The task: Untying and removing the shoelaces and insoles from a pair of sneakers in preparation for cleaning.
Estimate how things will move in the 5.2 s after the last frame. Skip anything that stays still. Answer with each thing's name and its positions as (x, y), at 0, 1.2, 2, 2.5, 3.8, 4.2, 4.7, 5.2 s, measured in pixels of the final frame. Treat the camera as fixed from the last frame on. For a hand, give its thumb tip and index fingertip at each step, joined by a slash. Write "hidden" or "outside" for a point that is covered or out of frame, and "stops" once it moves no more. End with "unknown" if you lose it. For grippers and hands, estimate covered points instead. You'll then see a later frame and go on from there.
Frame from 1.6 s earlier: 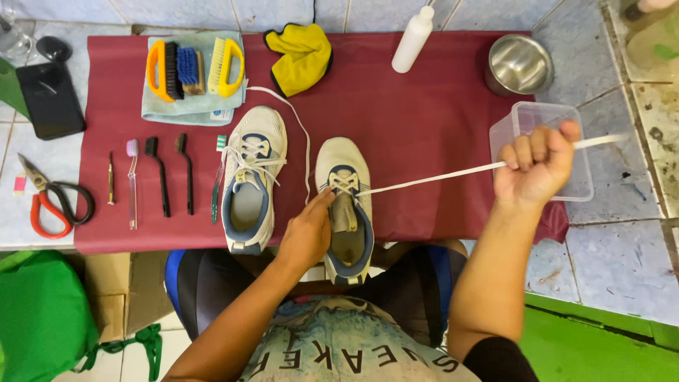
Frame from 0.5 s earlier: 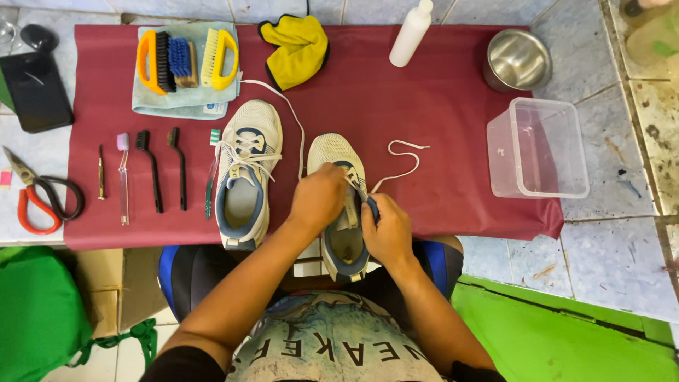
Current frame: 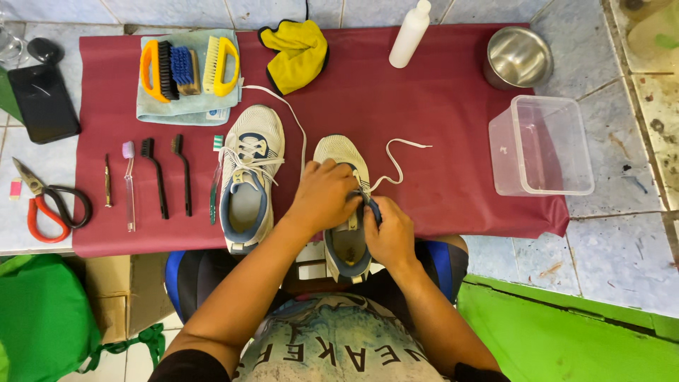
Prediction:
white and blue sneaker: (344, 208) (347, 203) (344, 203) (341, 205) (340, 207) (334, 210) (327, 202) (327, 206)
white shoelace: (366, 188) (355, 177) (338, 176) (327, 179) (325, 185) (349, 184) (358, 165) (394, 167)
left hand: (356, 205)/(357, 196) (344, 187)/(344, 187) (346, 225)/(334, 205) (324, 212)/(324, 208) (327, 213)/(329, 208) (320, 215)/(322, 208) (310, 207)/(315, 196) (300, 204)/(299, 181)
right hand: (367, 214)/(366, 210) (368, 211)/(369, 208) (359, 203)/(358, 193) (355, 185)/(357, 184) (350, 207)/(347, 192) (407, 169)/(408, 178) (458, 133)/(437, 123) (545, 145)/(533, 170)

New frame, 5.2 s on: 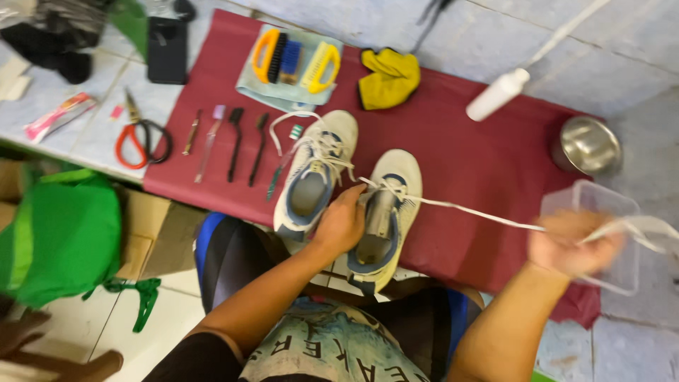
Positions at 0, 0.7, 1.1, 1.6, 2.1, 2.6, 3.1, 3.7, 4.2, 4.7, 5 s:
white and blue sneaker: (383, 221) (393, 226) (395, 227) (396, 225) (398, 225) (398, 225) (397, 224) (397, 225) (397, 224) (397, 222) (410, 215)
white shoelace: (456, 207) (420, 201) (421, 202) (418, 204) (411, 195) (411, 194) (408, 194) (413, 201) (394, 195) (388, 178) (391, 150)
left hand: (360, 211)/(365, 190) (399, 202)/(401, 197) (399, 200)/(395, 200) (403, 209)/(404, 202) (389, 190)/(395, 168) (392, 189)/(390, 182) (390, 185)/(388, 179) (404, 212)/(400, 197) (386, 162)/(381, 160) (371, 107)/(364, 109) (339, 74)/(330, 79)
right hand: (618, 234)/(598, 253) (414, 230)/(418, 231) (416, 230)/(417, 230) (420, 230)/(421, 230) (421, 231)/(419, 229) (422, 230)/(421, 228) (420, 230)/(419, 227) (419, 230)/(420, 227) (421, 229)/(421, 228) (429, 227)/(428, 225) (438, 230)/(438, 224)

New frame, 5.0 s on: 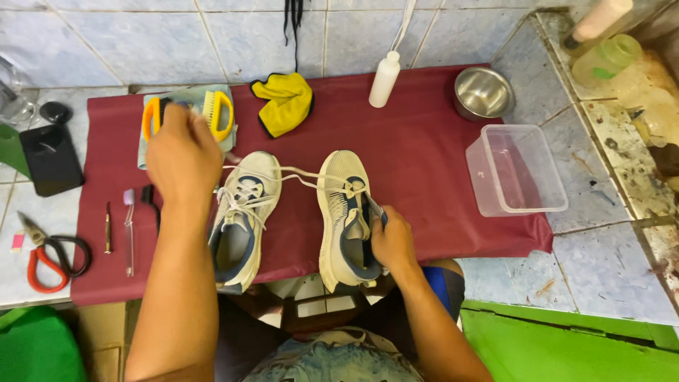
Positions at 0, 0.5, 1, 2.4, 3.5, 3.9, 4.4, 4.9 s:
white and blue sneaker: (347, 220) (339, 227) (340, 225) (329, 228) stops
white shoelace: (292, 173) (298, 183) (306, 187) (404, 177) (407, 189) (415, 182) (407, 190) (413, 191)
left hand: (206, 125)/(199, 132) (335, 231)/(329, 210) (317, 231)/(322, 210) (308, 235)/(306, 217) (309, 213)/(314, 219) (313, 213)/(314, 216) (333, 210)/(333, 203) (324, 206)/(331, 199)
right hand: (376, 223)/(376, 217) (352, 214)/(352, 201) (364, 200)/(361, 204) (542, 70)/(521, 59) (471, 174)/(470, 175) (485, 146)/(485, 155) (343, 205)/(344, 198) (342, 203)/(348, 202)

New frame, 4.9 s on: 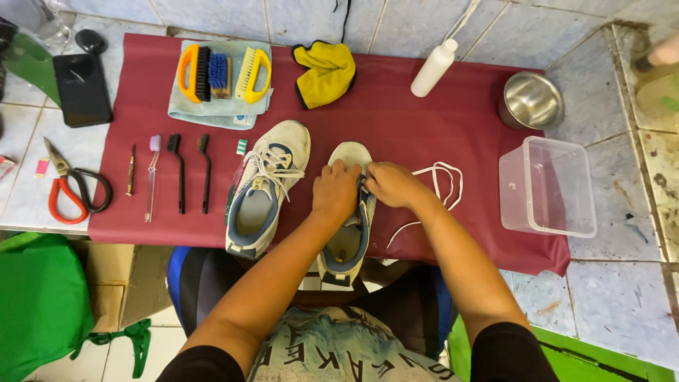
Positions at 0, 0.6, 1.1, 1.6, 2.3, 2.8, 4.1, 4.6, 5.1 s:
white shoelace: (439, 188) (428, 193) (422, 194) (416, 76) (298, 110) stops
black smartphone: (83, 90) (83, 90) (83, 90) (83, 90) (83, 73) (90, 73) (415, 229) (451, 240) (491, 253)
left hand: (350, 187)/(358, 181) (351, 189)/(353, 183) (349, 238)/(344, 207) (346, 286)/(336, 258) (92, 93)/(47, 92) (78, 89)/(70, 101) (344, 245)/(341, 242) (321, 197)/(332, 190) (327, 228)/(335, 211)
right hand: (368, 187)/(373, 187) (436, 135)/(435, 127) (412, 224)/(414, 211) (435, 102)/(432, 84) unknown

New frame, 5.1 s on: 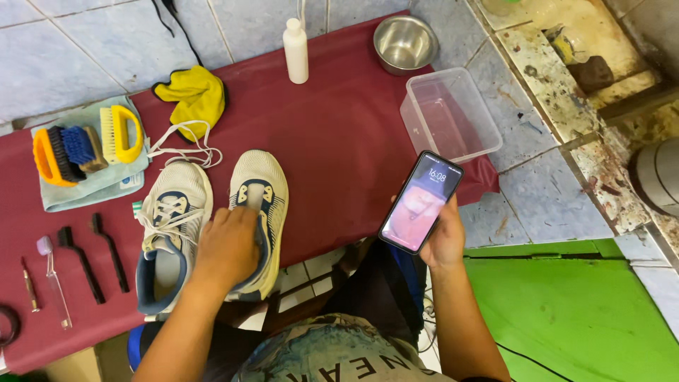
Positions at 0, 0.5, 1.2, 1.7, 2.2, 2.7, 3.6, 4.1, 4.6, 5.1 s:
white and blue sneaker: (256, 224) (257, 223) (251, 224) (229, 223) (229, 223) (229, 223) (229, 223) (229, 223) (267, 235) (284, 219)
black smartphone: (421, 202) (396, 207) (392, 213) (364, 217) (258, 229) (113, 290) (85, 298) (92, 313) outside outside
left hand: (252, 249)/(254, 229) (249, 240)/(256, 230) (288, 246)/(288, 236) (367, 305)/(336, 211) (309, 285)/(238, 206) (211, 335)/(97, 272) (204, 322)/(89, 289) (92, 320)/(111, 288) outside outside
right hand: (435, 204)/(436, 185) (433, 204)/(406, 192) (429, 201)/(408, 193) (390, 197)/(372, 193) (295, 197)/(285, 176) (192, 216)/(185, 230) (160, 284)/(124, 194) (150, 258)/(147, 246) (306, 226)/(284, 204) (318, 217)/(306, 195)

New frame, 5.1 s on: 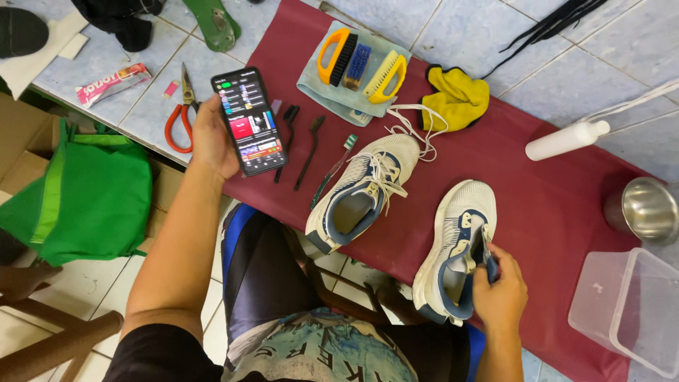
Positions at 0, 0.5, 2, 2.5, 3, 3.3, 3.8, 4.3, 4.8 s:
white and blue sneaker: (457, 250) (454, 250) (455, 250) (452, 250) (455, 247) (458, 247) (466, 245) (471, 247) (476, 248)
black smartphone: (249, 121) (280, 123) (288, 130) (285, 129) (266, 106) (258, 73) (287, 63) (309, 72) (309, 72)
left hand: (221, 100)/(254, 102) (274, 155)/(264, 111) (278, 174)/(271, 131) (288, 167)/(271, 134) (267, 143)/(258, 108) (248, 68)/(252, 74) (276, 29)/(260, 55) (487, 287)/(490, 284) (495, 179)/(487, 175)
right hand: (485, 275)/(489, 250) (466, 259)/(469, 238) (467, 250)/(471, 245) (465, 252)/(470, 244) (479, 279)/(489, 262) (470, 279)/(480, 260) (468, 282)/(480, 262) (469, 268)/(486, 256) (476, 284)/(487, 262)

